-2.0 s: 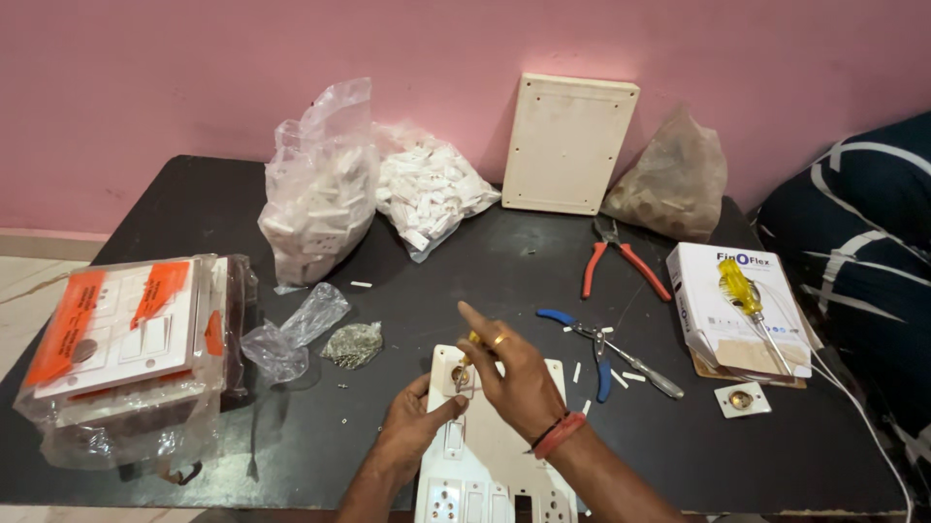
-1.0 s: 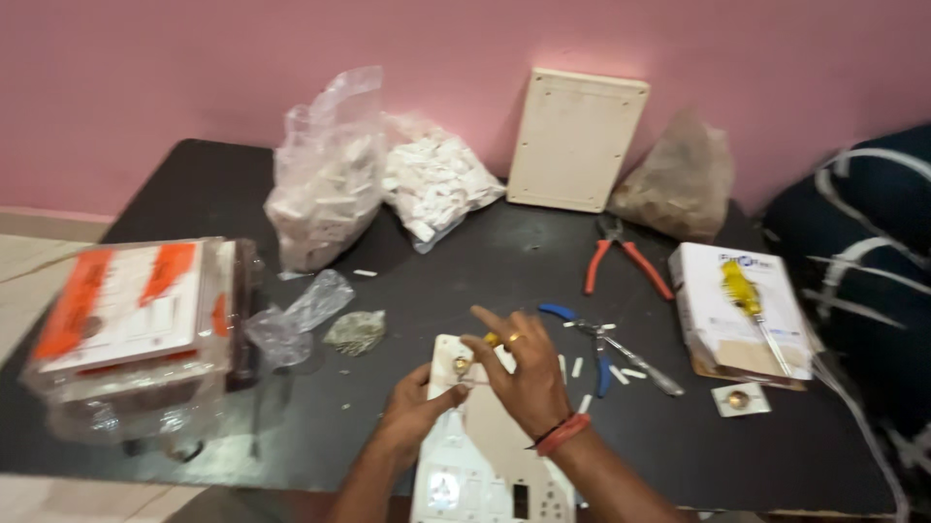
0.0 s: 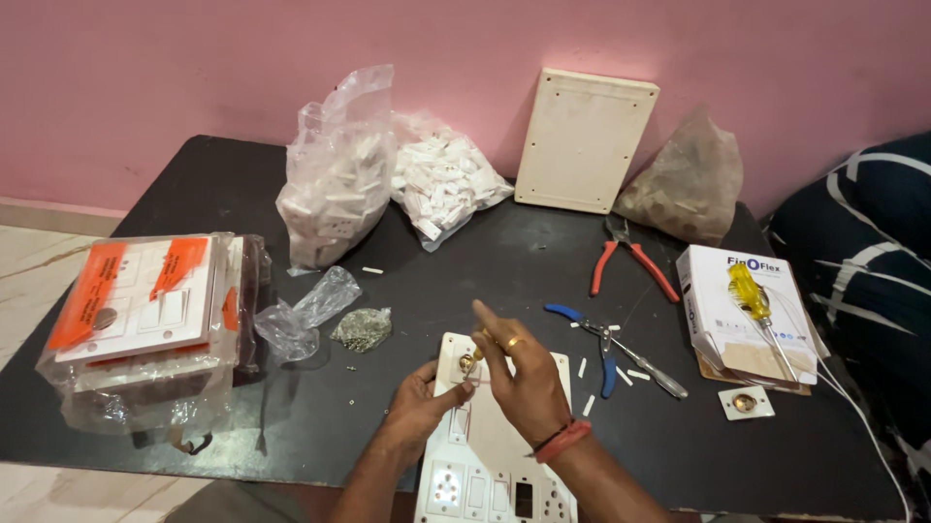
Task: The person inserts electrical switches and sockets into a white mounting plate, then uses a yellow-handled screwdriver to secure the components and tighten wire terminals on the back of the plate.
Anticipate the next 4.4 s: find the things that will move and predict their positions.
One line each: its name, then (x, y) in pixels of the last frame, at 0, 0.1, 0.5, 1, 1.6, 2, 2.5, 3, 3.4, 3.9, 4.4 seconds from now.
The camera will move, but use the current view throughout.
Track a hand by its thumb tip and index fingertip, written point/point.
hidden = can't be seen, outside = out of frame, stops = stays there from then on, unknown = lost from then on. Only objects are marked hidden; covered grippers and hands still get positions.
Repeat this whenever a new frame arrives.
small yellow-handled screwdriver: (479, 353) (484, 344) (479, 348) (496, 344) (491, 341) (487, 338) (493, 343) (495, 341) (493, 340) (489, 341) (471, 349)
right hand: (476, 339)/(478, 301) (472, 339)/(478, 305) (479, 331)/(478, 289) (497, 339)/(508, 292) (491, 338)/(497, 289) (483, 333)/(482, 295) (490, 334)/(497, 293) (492, 329)/(500, 293) (491, 330)/(494, 294) (491, 329)/(493, 292) (469, 338)/(463, 295)

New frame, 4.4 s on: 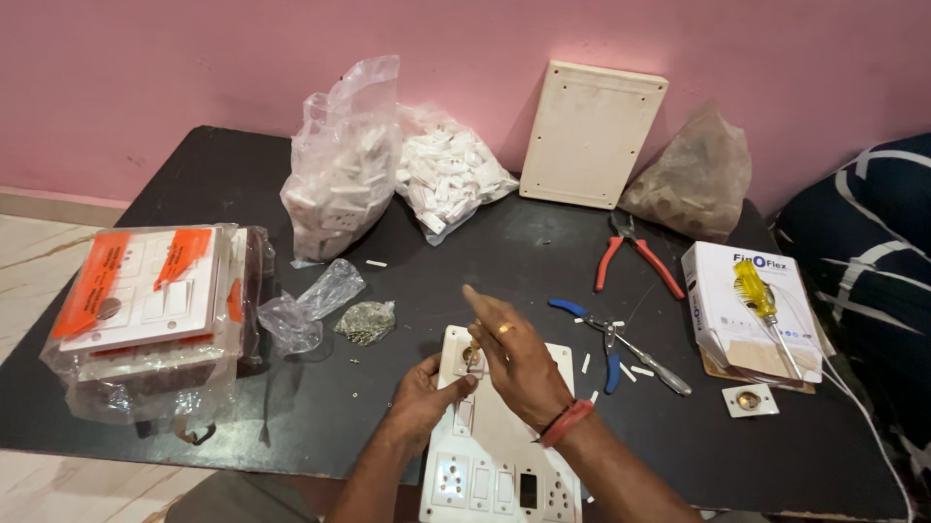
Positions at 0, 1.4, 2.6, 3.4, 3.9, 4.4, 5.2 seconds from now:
right hand: (472, 335)/(467, 291) (482, 337)/(487, 302) (485, 346)/(485, 301) (490, 342)/(488, 303) (494, 337)/(496, 305) (488, 334)/(484, 288) (474, 337)/(475, 295)

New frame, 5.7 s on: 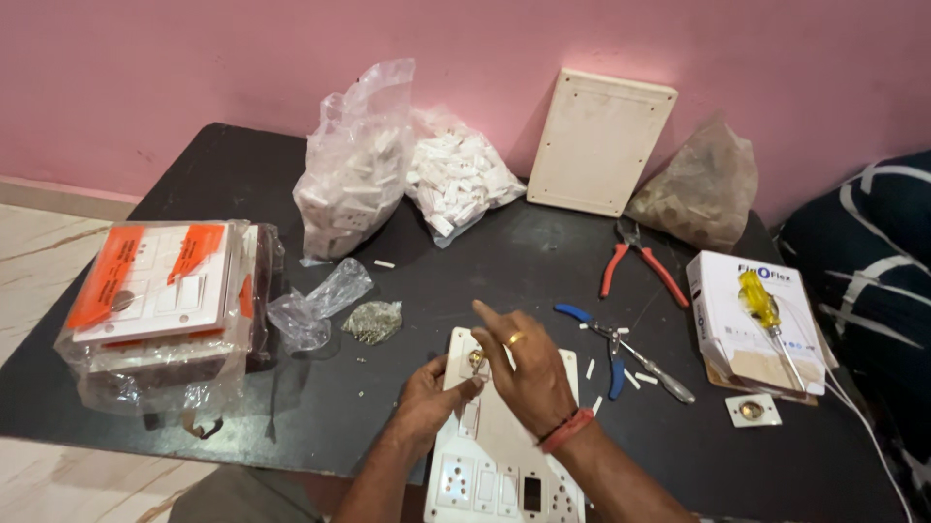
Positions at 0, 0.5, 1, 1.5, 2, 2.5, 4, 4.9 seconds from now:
white switchboard mounting plate: (508, 429) (506, 428) (510, 428) (507, 428) (521, 392) (549, 400) (493, 420) (493, 422)
small yellow-handled screwdriver: (482, 356) (480, 353) (610, 354) (657, 409) stops
left hand: (482, 386)/(472, 360) (480, 384)/(472, 361) (480, 385)/(472, 362) (475, 384)/(462, 366) (503, 343)/(492, 335) (548, 356)/(537, 334) (521, 373)/(513, 372) (531, 372)/(526, 361)
right hand: (477, 337)/(477, 301) (473, 341)/(474, 301) (636, 354)/(641, 339) (579, 417)/(595, 392) (518, 441)/(514, 360) (612, 387)/(573, 366) (561, 406)/(521, 401) (559, 411)/(526, 405)

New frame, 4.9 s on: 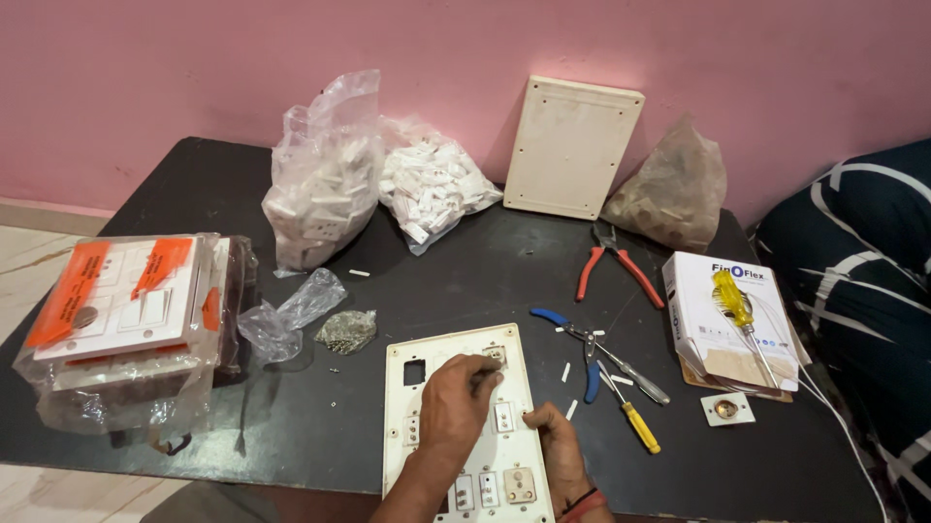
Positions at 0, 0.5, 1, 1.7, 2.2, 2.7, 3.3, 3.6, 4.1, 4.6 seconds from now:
white switchboard mounting plate: (464, 429) (465, 427) (464, 429) (462, 425) (460, 428) (458, 429) (464, 431) (468, 424) (497, 399) (484, 378)
left hand: (498, 377)/(494, 366) (496, 386)/(491, 365) (503, 381)/(491, 360) (477, 388)/(469, 384) (494, 379)/(488, 373) (496, 384)/(487, 373) (474, 386)/(454, 357) (404, 451)/(379, 424) (490, 466)/(446, 399) (448, 428)/(448, 396)
right hand: (529, 415)/(497, 410) (530, 414)/(498, 408) (531, 416)/(498, 411) (532, 417)/(490, 414) (527, 419)/(491, 417) (530, 422)/(494, 415) (532, 421)/(491, 415) (542, 421)/(505, 414) (565, 397)/(530, 367) (431, 373)/(463, 327)

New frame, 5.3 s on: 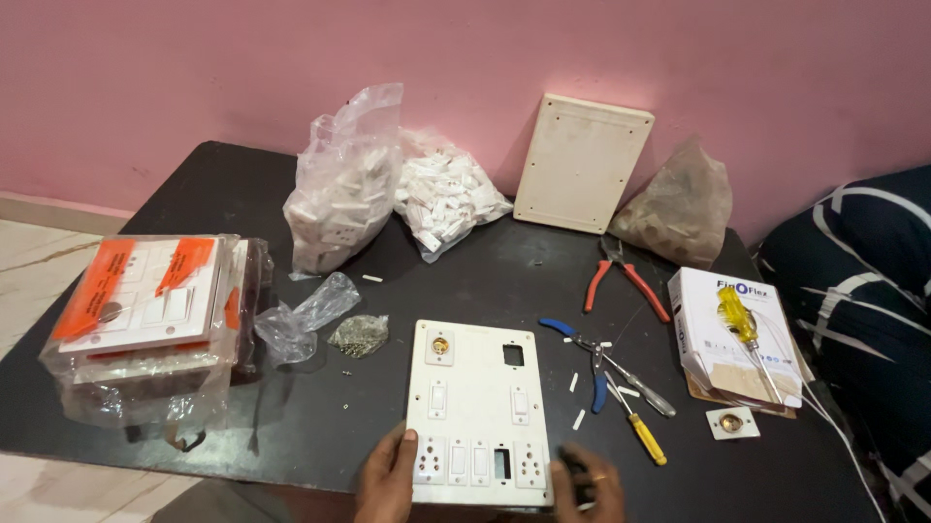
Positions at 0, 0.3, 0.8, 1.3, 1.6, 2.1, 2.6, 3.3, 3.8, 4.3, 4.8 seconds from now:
white switchboard mounting plate: (479, 410) (484, 407) (484, 407) (484, 407) (484, 407) (484, 407) (484, 407) (484, 407) (489, 403) (487, 431) (498, 396)
white socket with brass centre: (732, 423) (732, 423) (732, 423) (650, 419) (483, 495) outside (572, 407) (526, 352) (532, 347) (533, 364) (562, 335)
left hand: (411, 433)/(410, 426) (393, 441)/(383, 435) (384, 433)/(371, 433) (402, 441)/(394, 437) (459, 469)/(466, 476) (482, 504)/(485, 494) (405, 453)/(394, 439) (423, 425)/(408, 415) (430, 426)/(411, 418) (439, 421)/(407, 385) (443, 377)/(421, 337)
right hand: (557, 467)/(567, 449) (571, 463)/(583, 478) (733, 428)/(774, 437) (659, 432)/(658, 417) (497, 493)/(495, 483) (503, 509)/(495, 505) (579, 407)/(578, 398) (526, 349)/(543, 342) (535, 341)/(531, 343) (540, 363)/(547, 347) (568, 336)/(574, 310)

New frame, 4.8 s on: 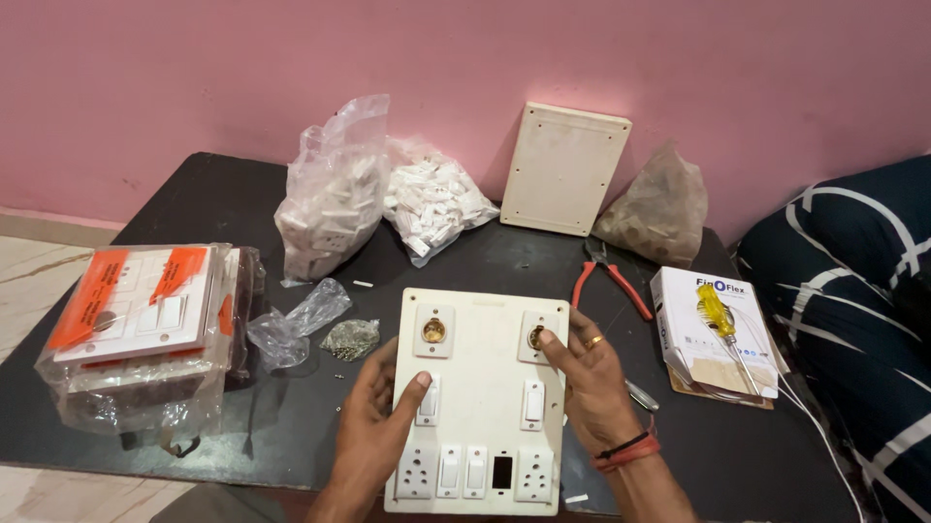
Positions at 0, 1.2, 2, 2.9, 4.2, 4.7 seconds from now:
white socket with brass centre: (540, 337) (434, 439) (433, 438) (432, 437) (431, 428) (431, 428)
left hand: (424, 380)/(403, 342) (408, 420)/(434, 415) (408, 403)/(433, 413) (405, 409)/(433, 415) (346, 366)/(340, 359) (345, 355)/(336, 354)
right hand: (545, 337)/(552, 312) (445, 480)/(450, 430) (443, 482)/(458, 416) (436, 425)/(436, 405) (589, 468)/(597, 464) unknown

